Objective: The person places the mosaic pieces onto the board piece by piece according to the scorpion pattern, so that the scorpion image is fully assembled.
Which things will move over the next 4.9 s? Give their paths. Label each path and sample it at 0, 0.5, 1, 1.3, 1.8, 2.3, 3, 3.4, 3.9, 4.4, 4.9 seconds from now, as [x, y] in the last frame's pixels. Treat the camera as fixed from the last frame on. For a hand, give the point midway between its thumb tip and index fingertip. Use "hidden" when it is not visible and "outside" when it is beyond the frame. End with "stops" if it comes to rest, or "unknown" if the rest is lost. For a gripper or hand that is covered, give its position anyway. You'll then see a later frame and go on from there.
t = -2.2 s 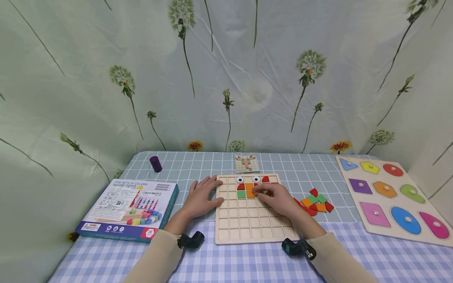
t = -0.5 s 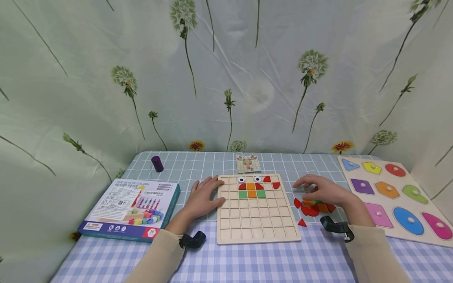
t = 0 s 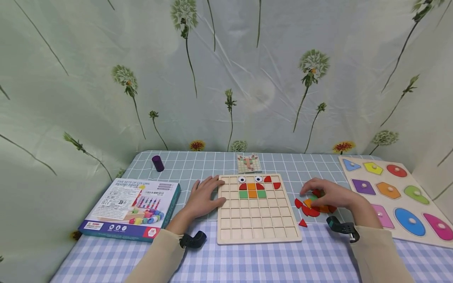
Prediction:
orange square tile: [308, 203] [308, 202] [304, 198] [304, 194] [295, 189] [282, 189] [270, 193] [262, 198] [257, 202] [256, 202] [253, 202]
right hand: [304, 202] [304, 204] [301, 200] [300, 197] [292, 188] [280, 191] [269, 195] [261, 201] [257, 204] stops

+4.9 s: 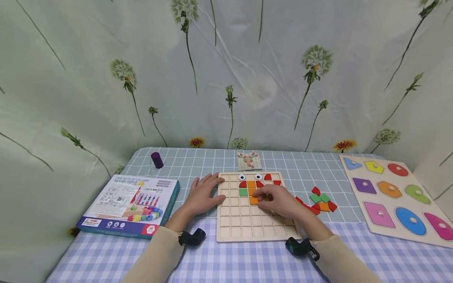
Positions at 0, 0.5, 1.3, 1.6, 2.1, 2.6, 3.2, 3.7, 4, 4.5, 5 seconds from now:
red quarter-circle tile: [316, 190] [316, 190] [316, 190] [316, 190] [316, 190] [316, 190] [316, 190] [316, 189] [313, 187] [307, 186] [295, 184]
right hand: [253, 202] [255, 203] [269, 193] [285, 183] [300, 180] [307, 184] [312, 192] [313, 192] [310, 187] [300, 185] [291, 186]

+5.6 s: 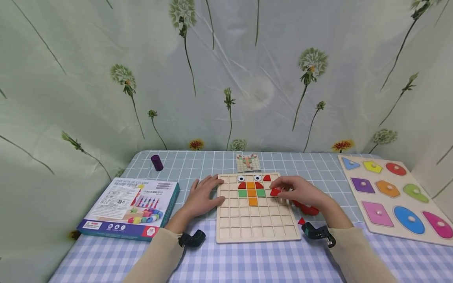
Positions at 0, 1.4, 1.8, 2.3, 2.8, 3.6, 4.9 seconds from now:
red quarter-circle tile: [275, 192] [263, 201] stops
right hand: [272, 194] [262, 201] stops

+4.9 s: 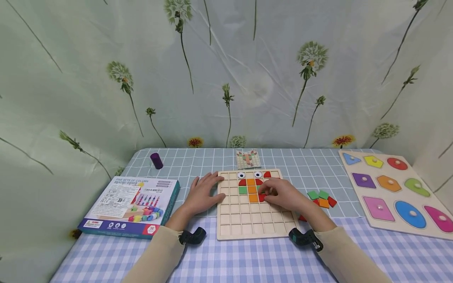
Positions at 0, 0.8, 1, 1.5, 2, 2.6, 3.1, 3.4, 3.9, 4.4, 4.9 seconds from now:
red quarter-circle tile: hidden [297, 198] [297, 198] [297, 198] [296, 197] [293, 195] [290, 193] [285, 189] [272, 189] [262, 192] [253, 193]
right hand: [260, 198] [276, 190] [283, 191] [293, 197] [295, 199] [292, 194] [286, 190] [280, 187] [268, 189] [260, 191] [249, 192]

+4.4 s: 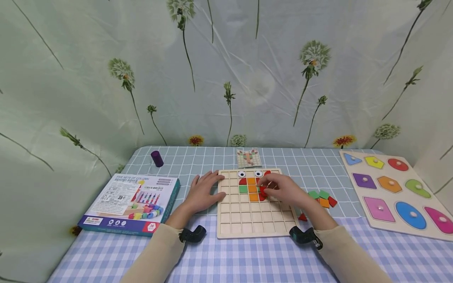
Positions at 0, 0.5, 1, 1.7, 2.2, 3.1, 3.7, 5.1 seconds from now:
red quarter-circle tile: [263, 191] [254, 192] [248, 195] [245, 199] stops
right hand: [260, 190] [250, 191] [245, 194] [243, 197] [242, 201] [242, 199] [252, 191] [296, 186]

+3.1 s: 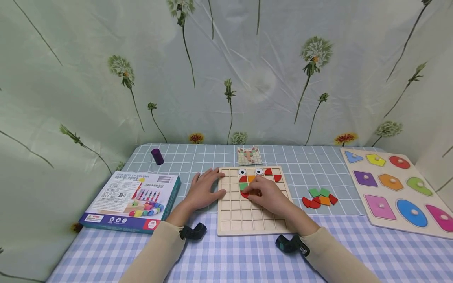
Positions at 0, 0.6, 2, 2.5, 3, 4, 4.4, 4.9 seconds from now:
orange square tile: [325, 200] [325, 200] [325, 200] [325, 200] [325, 200] [321, 197] [315, 194] [310, 189]
green square tile: [314, 193] [314, 193] [314, 193] [314, 193] [314, 193] [312, 190] [308, 186] [304, 183]
right hand: [243, 197] [252, 189] [297, 184] [305, 190] [312, 193] [316, 196] [313, 194] [311, 193]

